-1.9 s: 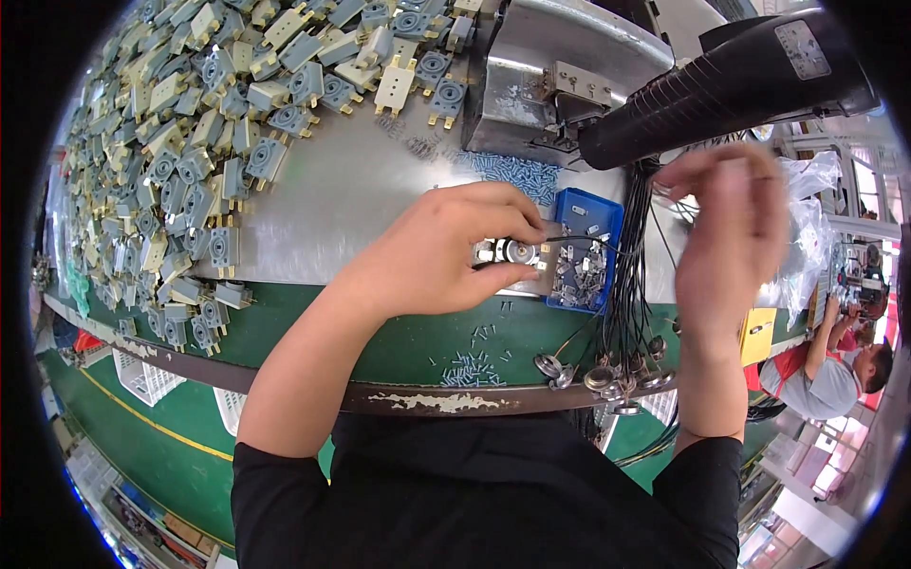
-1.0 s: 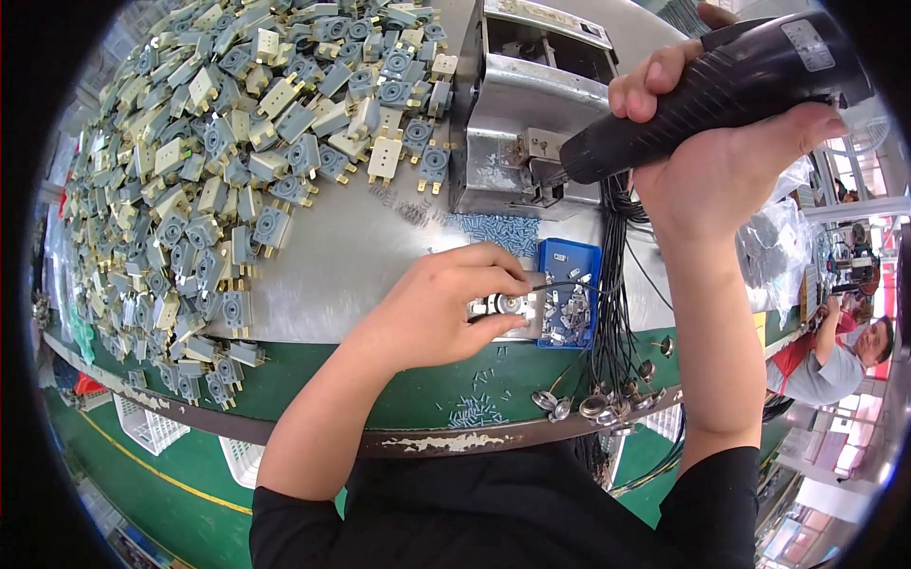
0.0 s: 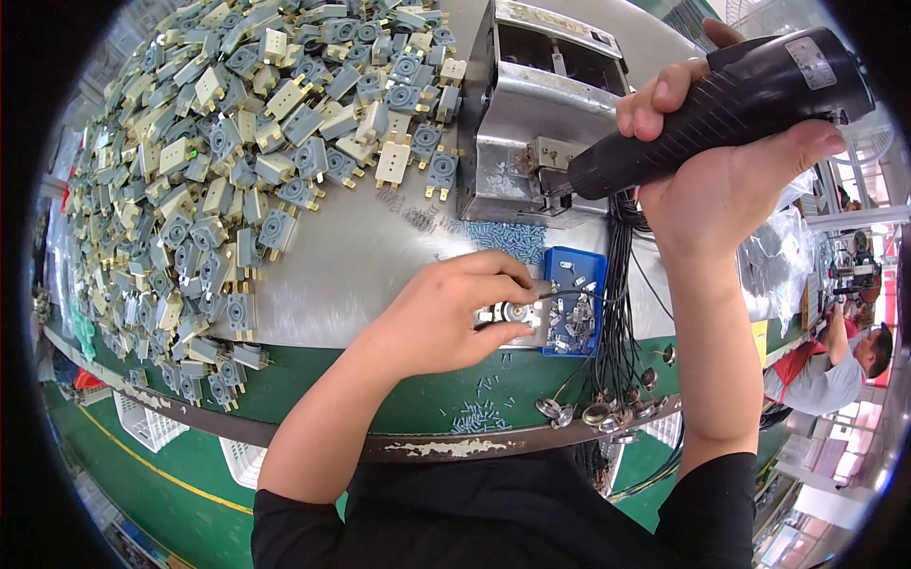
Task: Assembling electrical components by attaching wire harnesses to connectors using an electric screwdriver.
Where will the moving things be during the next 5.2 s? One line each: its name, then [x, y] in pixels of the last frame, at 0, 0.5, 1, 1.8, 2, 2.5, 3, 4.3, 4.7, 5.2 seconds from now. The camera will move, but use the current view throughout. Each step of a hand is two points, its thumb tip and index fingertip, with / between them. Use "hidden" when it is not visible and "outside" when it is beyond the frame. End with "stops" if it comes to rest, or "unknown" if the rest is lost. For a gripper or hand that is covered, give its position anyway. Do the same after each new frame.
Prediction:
black electric screwdriver: [719, 108] [722, 140] [680, 183] [691, 199] [695, 206] [672, 256] [648, 274] [725, 105] [708, 101] [709, 104]
right hand: [844, 140]/[695, 36] [867, 185]/[698, 40] [870, 258]/[655, 57] [862, 290]/[647, 66] [846, 265]/[633, 75] [845, 376]/[642, 98] [824, 421]/[639, 139] [856, 151]/[703, 16] [828, 96]/[690, 31] [819, 108]/[687, 42]

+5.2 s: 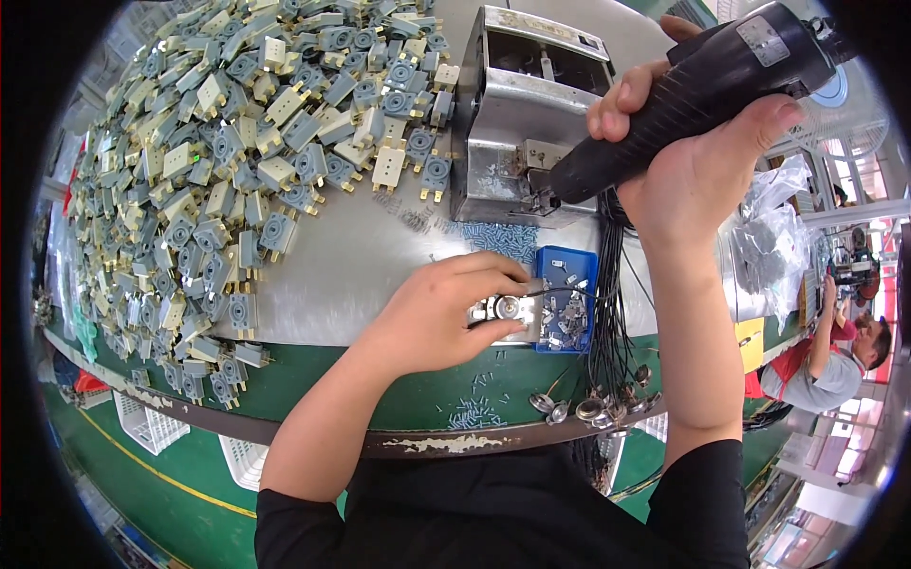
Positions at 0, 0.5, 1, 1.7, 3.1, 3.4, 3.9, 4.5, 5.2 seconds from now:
black electric screwdriver: [690, 100] [693, 197] [657, 214] [697, 204] [630, 266] [639, 264] [653, 258] [612, 142] [634, 131]
connector block with metal cap and black wire: [503, 307] [494, 306] [487, 311] [486, 310] [487, 310] [482, 311] [483, 310] [514, 345] [526, 333]
left hand: [512, 329]/[520, 295] [515, 324]/[515, 288] [521, 322]/[513, 291] [521, 325]/[517, 292] [520, 322]/[513, 293] [519, 322]/[511, 291] [516, 323]/[516, 290] [521, 340]/[520, 319] [521, 315]/[507, 287]
right hand: [799, 98]/[669, 41] [845, 235]/[611, 61] [814, 330]/[572, 93] [760, 240]/[743, 138] [788, 446]/[522, 151] [794, 399]/[538, 170] [819, 384]/[556, 105] [670, 159]/[581, 111] [529, 322]/[545, 296]

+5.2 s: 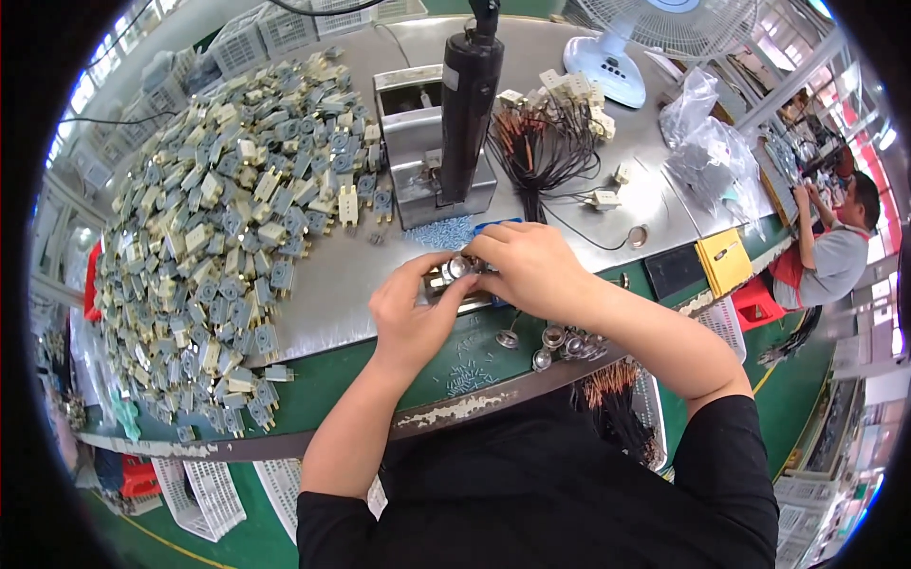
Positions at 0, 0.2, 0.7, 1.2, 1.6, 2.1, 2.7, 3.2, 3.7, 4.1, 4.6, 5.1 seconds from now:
connector block with metal cap and black wire: [454, 270] [474, 265] [604, 63] [625, 100] [625, 100] [625, 100] [625, 100] [625, 100] [625, 100] hidden hidden hidden
black wire with round metal cap: [636, 236] [636, 236] [636, 236] [636, 236] [639, 240] [624, 220] [637, 307] [547, 259] [448, 244] [433, 232] [459, 235] [488, 276]
left hand: [469, 277]/[446, 256] [478, 290]/[437, 240] [477, 310]/[461, 286] [476, 311]/[458, 297] [482, 312]/[471, 300] [621, 345]/[604, 284] [595, 332]/[567, 255] [556, 292]/[541, 250] [434, 248]/[438, 268] [445, 249]/[455, 247] [462, 262]/[485, 241] [496, 317]/[499, 287]
right hand: [478, 282]/[481, 256] [492, 278]/[489, 247] [602, 83]/[602, 96] [607, 102]/[630, 97] [595, 243]/[595, 241] [611, 239]/[598, 253] [607, 298]/[606, 293] [560, 282]/[562, 268] [487, 275]/[476, 269] [484, 257]/[471, 242] [489, 245]/[486, 244] [493, 291]/[511, 274]

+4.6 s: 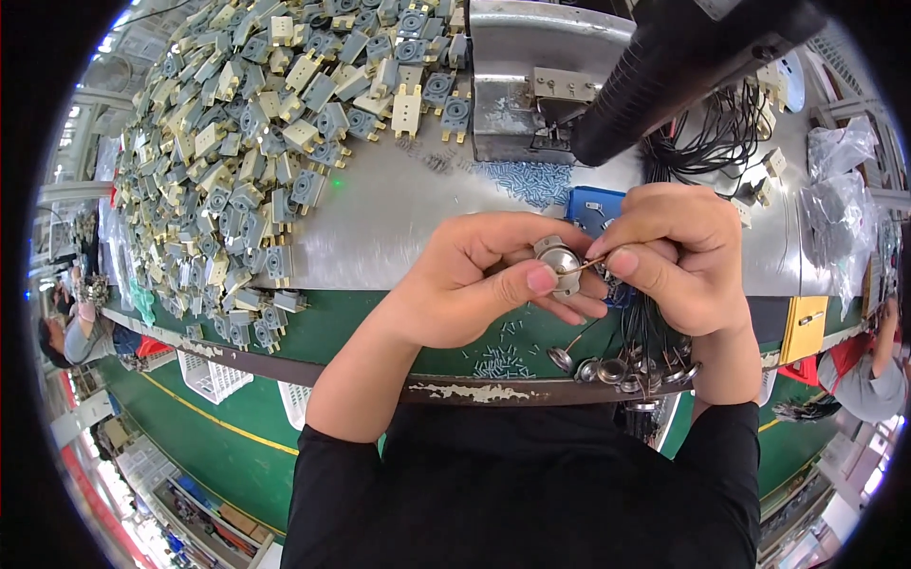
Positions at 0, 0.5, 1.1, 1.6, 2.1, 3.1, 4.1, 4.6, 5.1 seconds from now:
black wire with round metal cap: [559, 266] [576, 323] [543, 274] [525, 242] [603, 225] [531, 246] [658, 197] [674, 199] [671, 206]
grey and cream connector block: [407, 110] [407, 110] [407, 110] [407, 110] [406, 102] [485, 242] [478, 244] [535, 255] [534, 259]
left hand: [547, 269]/[589, 239] [564, 338]/[584, 304] [526, 254]/[561, 243] [549, 240]/[554, 215] [418, 112]/[376, 102] [481, 268]/[485, 216] [489, 261]/[489, 176] [537, 271]/[532, 217] [533, 279]/[542, 241]
right hand: [595, 258]/[592, 253] [574, 320]/[607, 301] [598, 275]/[562, 233] [595, 272]/[555, 220] [625, 243]/[622, 221] [607, 249]/[604, 240] [624, 224]/[615, 216] [629, 229]/[624, 219] [630, 232]/[624, 227]

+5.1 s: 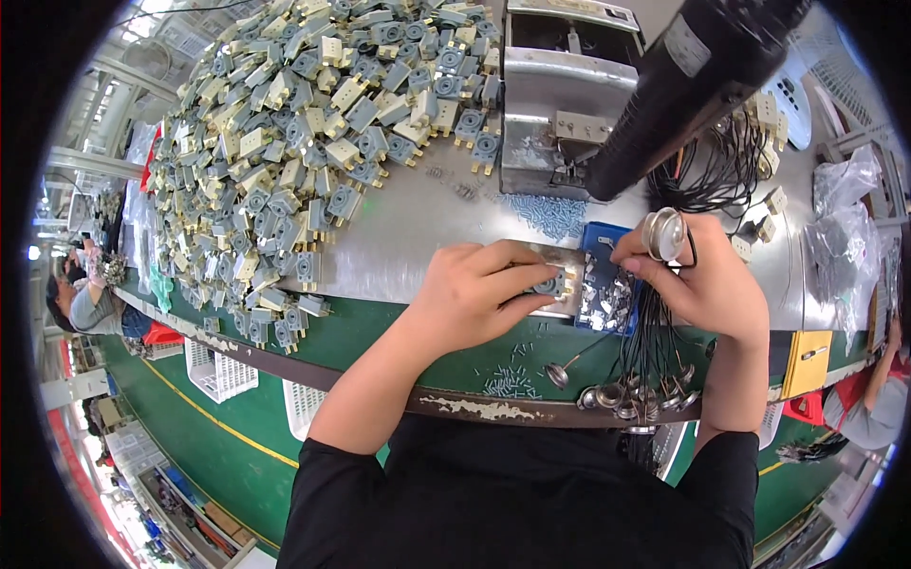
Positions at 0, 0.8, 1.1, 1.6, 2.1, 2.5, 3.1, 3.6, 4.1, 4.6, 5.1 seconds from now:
black wire with round metal cap: [665, 235] [623, 274] [619, 276] [569, 247] [551, 250] [542, 260] [544, 278] stops
grey and cream connector block: [545, 283] [539, 279] [539, 279] [536, 280] [540, 278] [541, 276] [533, 279] stops
left hand: [543, 304]/[553, 269] [484, 203]/[485, 190] [482, 218]/[492, 185] [545, 291]/[545, 268] [543, 296]/[544, 252] [538, 275]/[550, 235] [544, 296]/[554, 261] [544, 297]/[554, 265] [549, 297]/[559, 263] stops
right hand: [633, 262]/[627, 257] [656, 297]/[635, 298] [652, 309]/[636, 309] [605, 271]/[591, 261] [591, 263]/[582, 244] [588, 271]/[579, 251] [598, 294]/[582, 280] [599, 279]/[577, 267] [589, 262]/[576, 254] [580, 269]/[584, 257] [576, 269]/[581, 259]

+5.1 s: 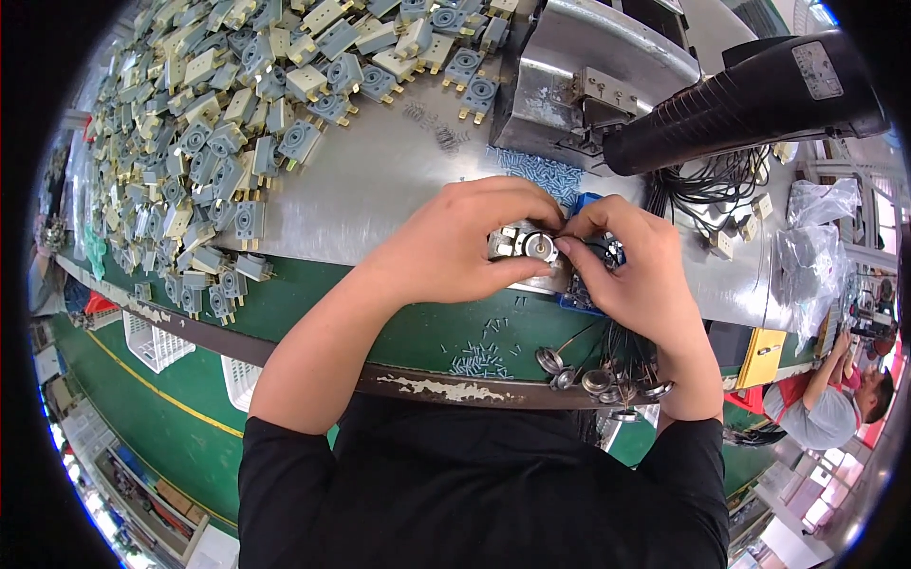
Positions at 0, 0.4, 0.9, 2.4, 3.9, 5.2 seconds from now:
black electric screwdriver: [740, 107] [740, 107] [788, 88] [738, 215] [769, 187] [778, 209]
black wire with round metal cap: [538, 248] [539, 249] [538, 252] [535, 248] [532, 248] [521, 236]
grey and cream connector block: [524, 248] [526, 249] [526, 247] [511, 248] [530, 249] [500, 241]
right hand: [569, 243]/[578, 233] [894, 227]/[833, 114] unknown

